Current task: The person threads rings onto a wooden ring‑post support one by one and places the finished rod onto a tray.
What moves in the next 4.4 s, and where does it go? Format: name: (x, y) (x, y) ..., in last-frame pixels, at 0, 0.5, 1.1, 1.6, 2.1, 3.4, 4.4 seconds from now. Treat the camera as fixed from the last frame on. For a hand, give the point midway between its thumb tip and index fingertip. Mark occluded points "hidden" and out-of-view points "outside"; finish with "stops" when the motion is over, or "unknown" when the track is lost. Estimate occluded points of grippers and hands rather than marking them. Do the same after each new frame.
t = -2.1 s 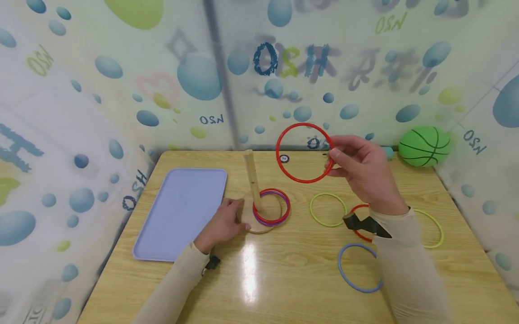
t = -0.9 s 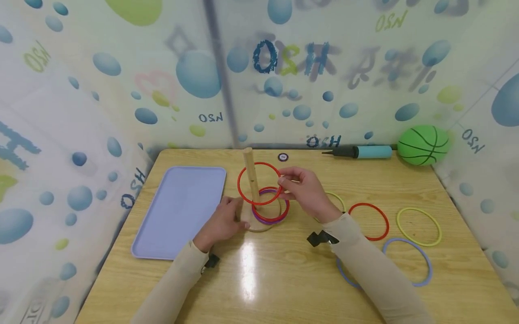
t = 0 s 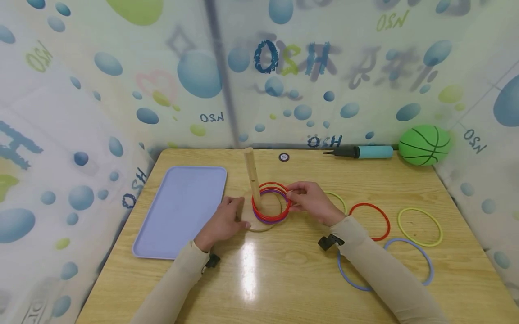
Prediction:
red plastic ring: (370, 221) (370, 221) (370, 221) (370, 221) (370, 221) (367, 221) (339, 198)
right hand: (282, 192) (281, 194) (289, 190) (321, 186) (362, 182) (367, 207) (348, 184)

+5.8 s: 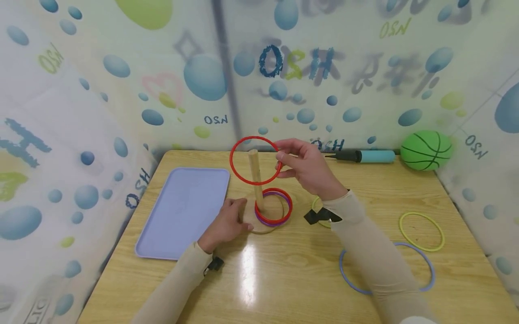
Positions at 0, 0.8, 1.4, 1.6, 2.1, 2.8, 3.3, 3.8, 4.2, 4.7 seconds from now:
red plastic ring: (256, 160) (267, 192) (275, 200) stops
blue plastic ring: (362, 269) (362, 269) (362, 269) (362, 269) (362, 269) (362, 269) (362, 269) (362, 269) (360, 264) (356, 247)
right hand: (271, 151) (277, 181) (284, 191) (283, 193) (287, 193) (320, 190) (345, 198) (348, 237) (347, 239) (349, 226)

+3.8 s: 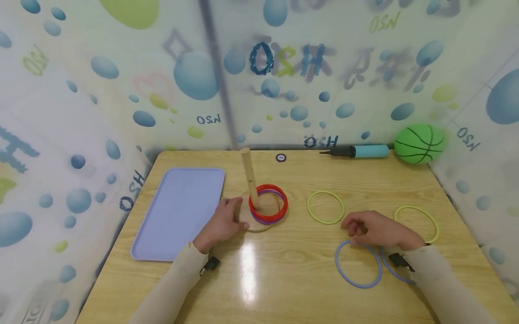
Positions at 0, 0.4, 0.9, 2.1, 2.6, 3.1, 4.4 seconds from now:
blue plastic ring: (358, 264) (355, 261) (350, 244) (321, 195) (283, 174) (253, 158) (267, 199)
right hand: (343, 235) (342, 236) (344, 223) (332, 180) (298, 161) (270, 149) (277, 188)

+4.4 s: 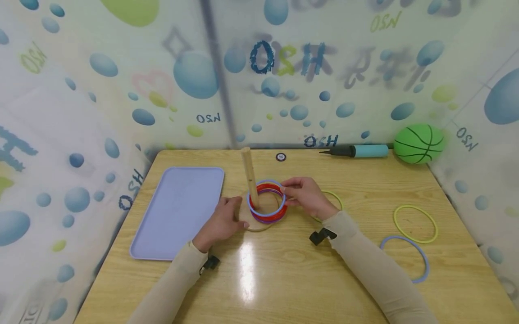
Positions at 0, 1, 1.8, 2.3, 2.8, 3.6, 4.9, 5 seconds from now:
blue plastic ring: (405, 259) (405, 259) (405, 259) (405, 259) (404, 260) (390, 246) (359, 206) (356, 199)
right hand: (277, 187) (291, 188) (359, 196) (391, 214) (394, 236) (389, 227) (374, 193) (371, 189)

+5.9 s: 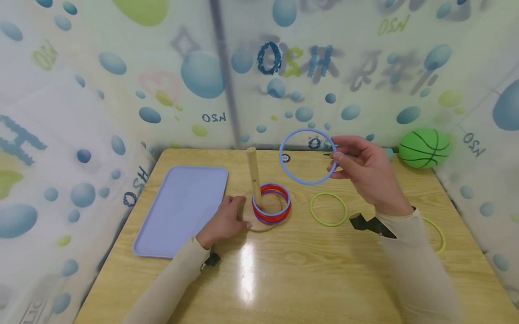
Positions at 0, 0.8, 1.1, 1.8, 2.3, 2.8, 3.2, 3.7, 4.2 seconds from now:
blue plastic ring: (308, 157) (255, 156) (259, 168) (266, 191) (271, 196) stops
right hand: (327, 149) (271, 146) (271, 159) (275, 182) (280, 186) (282, 188) (293, 184) (323, 181) (329, 192)

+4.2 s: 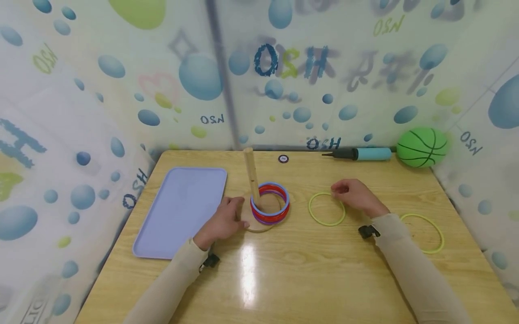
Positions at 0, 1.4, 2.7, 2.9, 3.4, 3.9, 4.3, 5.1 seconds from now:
yellow-green plastic ring: (327, 209) (322, 202) (293, 156) (278, 152) (254, 158) (261, 172) (266, 185) (270, 196)
right hand: (327, 192) (328, 189) (307, 143) (294, 139) (268, 148) (272, 163) (277, 173) (279, 185)

